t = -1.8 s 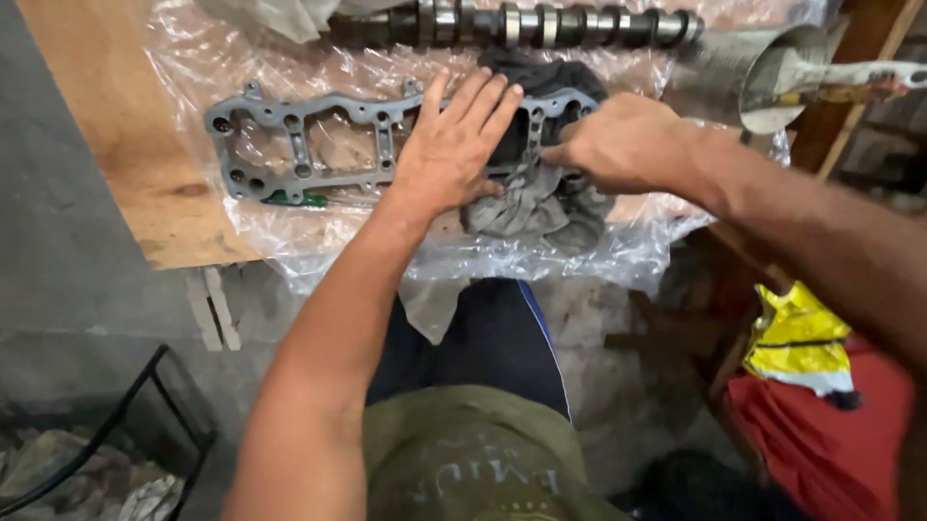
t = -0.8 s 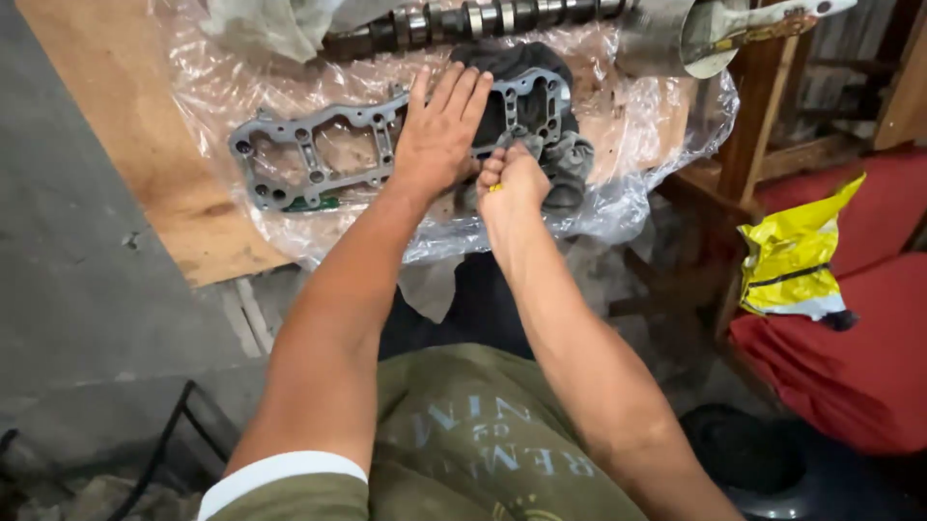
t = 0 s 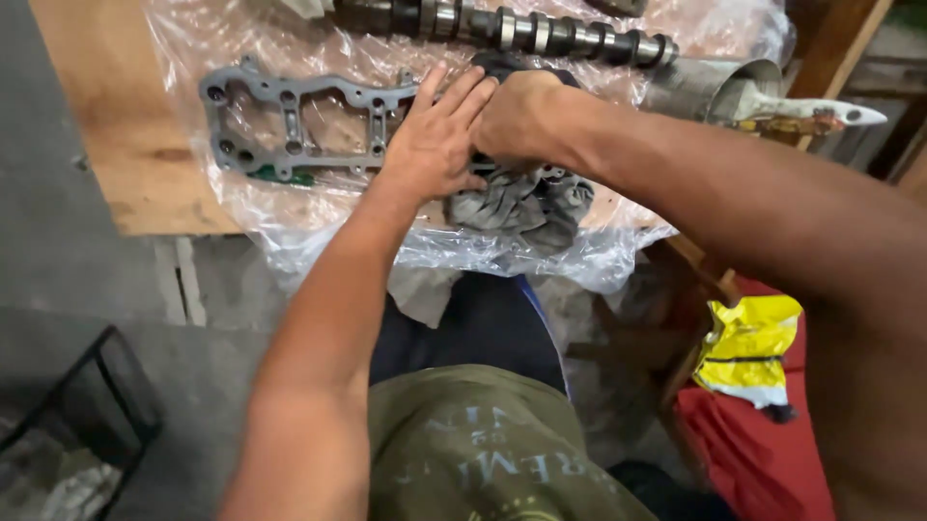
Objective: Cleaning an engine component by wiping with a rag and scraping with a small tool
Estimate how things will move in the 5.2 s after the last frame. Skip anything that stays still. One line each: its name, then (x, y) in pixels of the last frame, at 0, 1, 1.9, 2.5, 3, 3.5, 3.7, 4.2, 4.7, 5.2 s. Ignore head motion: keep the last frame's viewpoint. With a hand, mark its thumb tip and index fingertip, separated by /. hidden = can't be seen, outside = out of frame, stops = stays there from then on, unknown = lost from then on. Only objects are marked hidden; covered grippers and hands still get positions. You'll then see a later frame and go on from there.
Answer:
light grey rag: (519, 204) (524, 192) (493, 189) (538, 197) (533, 189) (500, 199) (509, 190) (502, 189) (506, 196) (550, 197)
small yellow-handled screwdriver: hidden hidden hidden (607, 195) hidden hidden hidden hidden (593, 196) (636, 262)
left hand: (488, 189)/(501, 95) (505, 154)/(504, 140) (486, 164)/(494, 71) (515, 160)/(500, 111) (515, 161)/(513, 136) (481, 165)/(477, 61) (484, 169)/(478, 73) (485, 169)/(486, 77) (480, 172)/(481, 81) (501, 173)/(501, 162)
right hand: (515, 171)/(507, 143) (544, 160)/(536, 158) (522, 171)/(535, 176) (615, 203)/(603, 169) (548, 156)/(532, 137) (529, 150)/(536, 162) (550, 137)/(519, 129) (531, 137)/(538, 133) (597, 196)/(583, 169) (633, 272)/(628, 237)

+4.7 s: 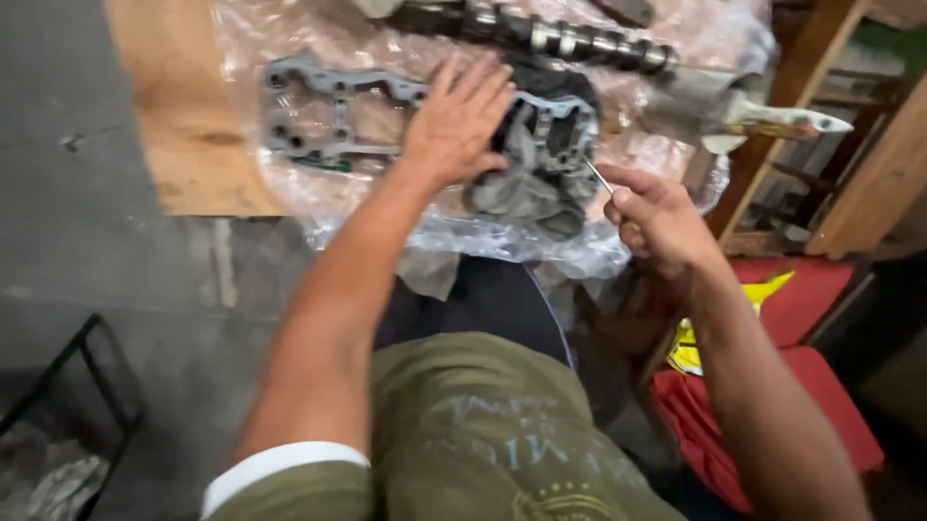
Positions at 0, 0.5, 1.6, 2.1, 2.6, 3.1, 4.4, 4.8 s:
light grey rag: (530, 191) (569, 193) (605, 191) (603, 203) (625, 229) (641, 234) (624, 220) (628, 221)
small yellow-handled screwdriver: (611, 194) (638, 253) (651, 202) (630, 237) (689, 255) (717, 252) (681, 234) (666, 207)
left hand: (506, 167)/(514, 85) (529, 170)/(529, 160) (550, 227)/(544, 214) (590, 240)/(585, 236) (594, 257)/(581, 260) (612, 274)/(600, 252) (633, 251)/(628, 230) (627, 252)/(623, 223)
right hand: (616, 194)/(602, 170) (634, 262)/(631, 231) (629, 200)/(643, 182) (608, 237)/(620, 222) (651, 262)/(662, 252) (689, 238)/(710, 247) (642, 254)/(652, 222) (668, 206)/(685, 202)

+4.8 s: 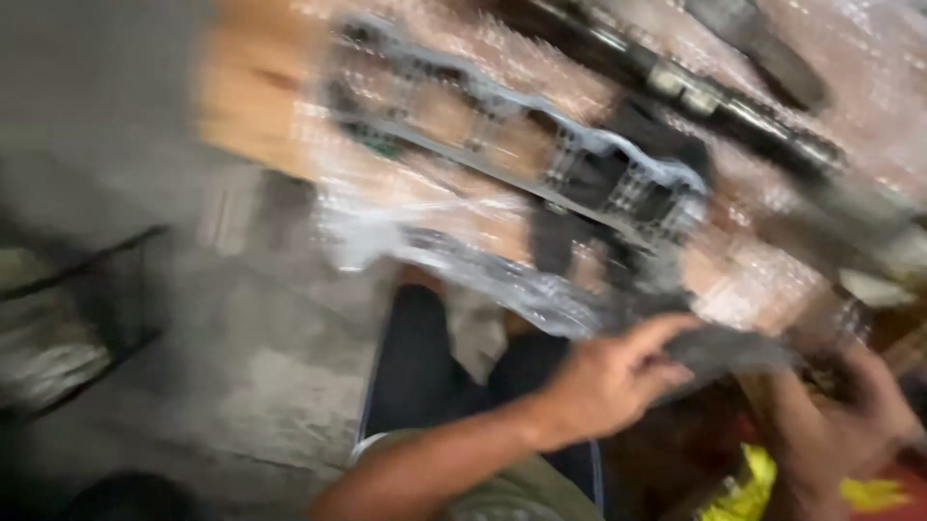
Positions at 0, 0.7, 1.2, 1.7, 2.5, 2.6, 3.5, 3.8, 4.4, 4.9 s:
light grey rag: (702, 340) (667, 224) (647, 224) (644, 242) (641, 248) (638, 254) (670, 233) (667, 250) (654, 237) (661, 262)
small yellow-handled screwdriver: (762, 341) (743, 264) hidden hidden hidden hidden (621, 273) (609, 240) hidden hidden
left hand: (687, 379)/(694, 340) (591, 215)/(593, 198) (573, 226)/(589, 213) (605, 232)/(646, 151) (608, 232)/(651, 153) (608, 235)/(650, 154) (588, 209)/(650, 152) (564, 179)/(641, 152) (581, 201)/(649, 154) (601, 234)/(646, 154)
right hand: (766, 342)/(793, 345) (734, 276)/(746, 232) (674, 261)/(655, 240) (660, 229)/(653, 223) (651, 232)/(641, 230) (646, 220)/(655, 226) (628, 249)/(627, 242) (614, 232)/(617, 233) (654, 243)/(627, 230) (691, 223)/(684, 213)

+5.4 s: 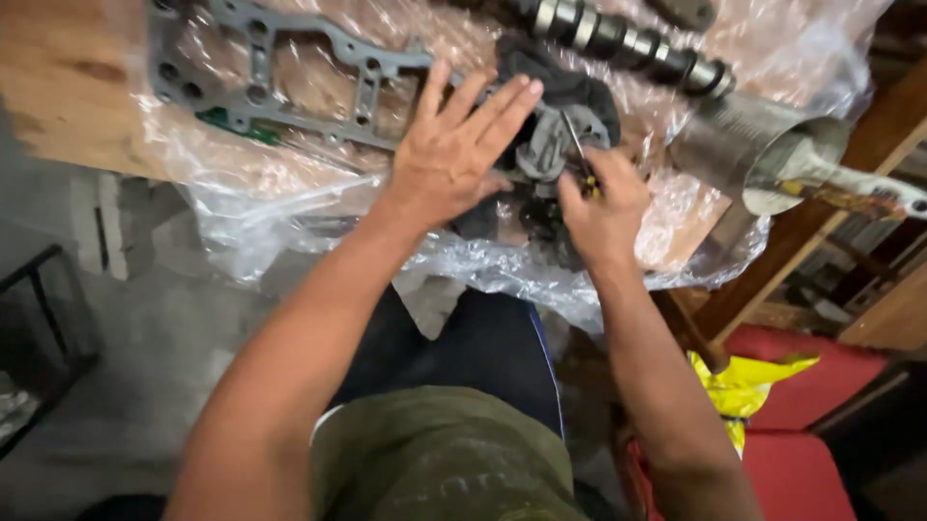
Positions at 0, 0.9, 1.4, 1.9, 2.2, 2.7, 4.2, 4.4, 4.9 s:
light grey rag: (558, 162) (590, 199) (560, 206) (558, 206) (562, 202) (549, 206) (562, 197) (556, 209) (582, 211)
small yellow-handled screwdriver: (587, 174) (627, 200) (623, 213) (619, 234) (617, 219) (581, 235) (611, 198) (594, 154) (646, 248)
left hand: (509, 186)/(535, 89) (513, 187)/(534, 95) (499, 186)/(537, 100) (514, 157)/(513, 179) (522, 155)/(511, 149) (480, 169)/(527, 91) (500, 167)/(532, 92) (504, 174)/(530, 93) (504, 184)/(520, 98)
right hand: (570, 173)/(591, 148) (591, 176)/(596, 174) (626, 223)/(619, 191) (615, 247)/(621, 225) (609, 239)/(620, 204) (576, 236)/(579, 220) (590, 185)/(590, 185) (567, 162)/(568, 164) (629, 231)/(613, 205)

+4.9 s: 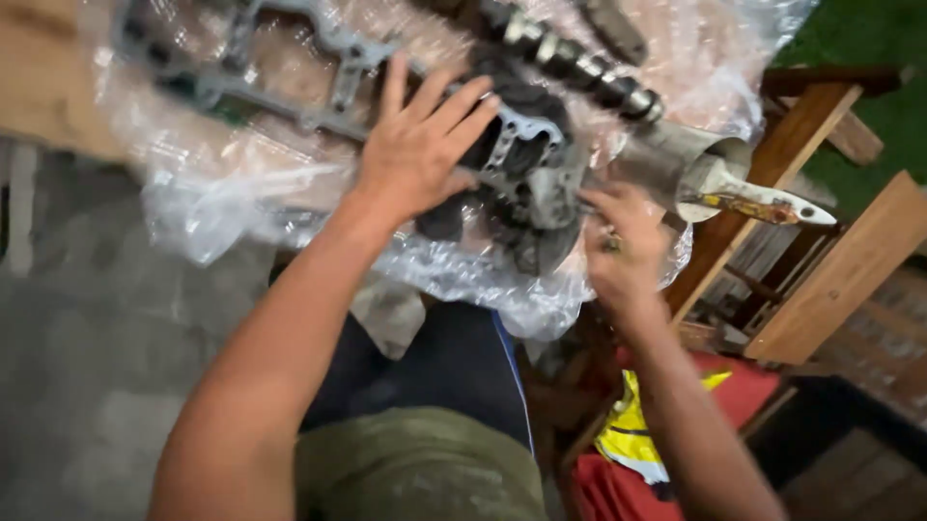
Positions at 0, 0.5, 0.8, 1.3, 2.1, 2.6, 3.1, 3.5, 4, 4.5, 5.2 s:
light grey rag: (550, 203) (553, 182) (554, 191) (566, 184) (563, 172) (568, 192) (568, 189) (559, 188) (553, 184) (552, 204) (570, 198)
small yellow-handled screwdriver: (608, 236) (577, 165) (574, 173) (635, 183) (613, 168) (599, 173) (622, 136) (596, 202) (576, 175) (553, 217) (627, 243)
left hand: (475, 179)/(496, 94) (471, 183)/(491, 95) (473, 184)/(489, 95) (540, 228)/(553, 168) (536, 159)/(554, 101) (523, 162)/(545, 115) (524, 158)/(545, 115) (525, 154)/(546, 116) (524, 131)/(544, 113) stops
right hand: (592, 221)/(579, 197) (569, 149)/(575, 147) (550, 173)/(563, 141) (636, 182)/(636, 166) (622, 164)/(608, 174) (589, 179)/(578, 165) (605, 136)/(596, 139) (615, 201)/(608, 198) (561, 165)/(573, 142) (546, 195)/(548, 189) (606, 220)/(622, 197)

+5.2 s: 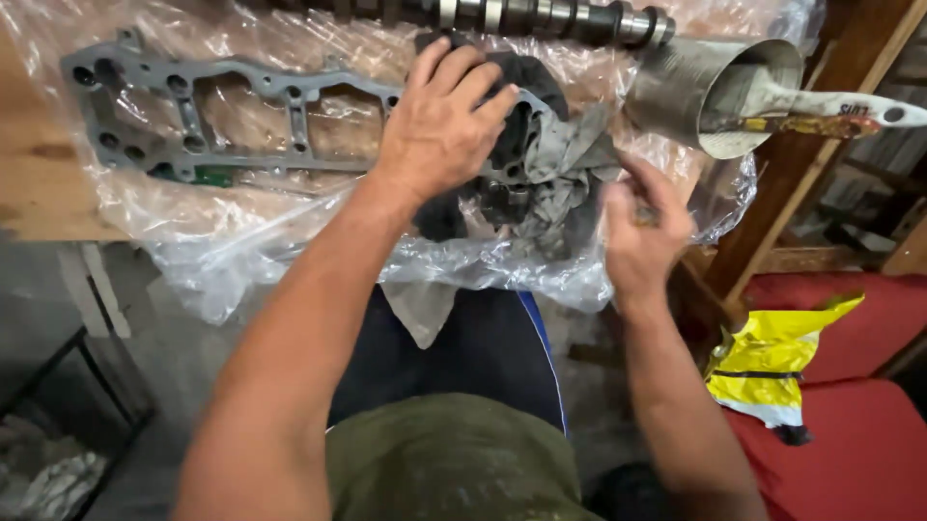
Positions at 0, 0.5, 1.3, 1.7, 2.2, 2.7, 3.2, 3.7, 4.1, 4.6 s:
light grey rag: (562, 174) (562, 169) (572, 193) (567, 180) (547, 171) (545, 172) (545, 174) (544, 175) (543, 175) (542, 188)
small yellow-handled screwdriver: (637, 210) (670, 227) (611, 244) (688, 225) (587, 189) (566, 204) (582, 196) (577, 208) (562, 184) (601, 160)
left hand: (499, 120)/(510, 89) (536, 168)/(516, 165) (549, 209)/(545, 208) (533, 178)/(548, 119) (496, 162)/(512, 91) (493, 210)/(522, 95) (491, 208)/(524, 134) (489, 210)/(519, 126) stops
right hand: (608, 189)/(621, 159) (653, 214)/(671, 213) (595, 243)/(615, 229) (702, 226)/(674, 205) (580, 182)/(577, 169) (544, 188)/(540, 167) (565, 174)/(558, 165) (557, 189)/(552, 175) (546, 171)/(541, 161) (580, 146)/(573, 153)

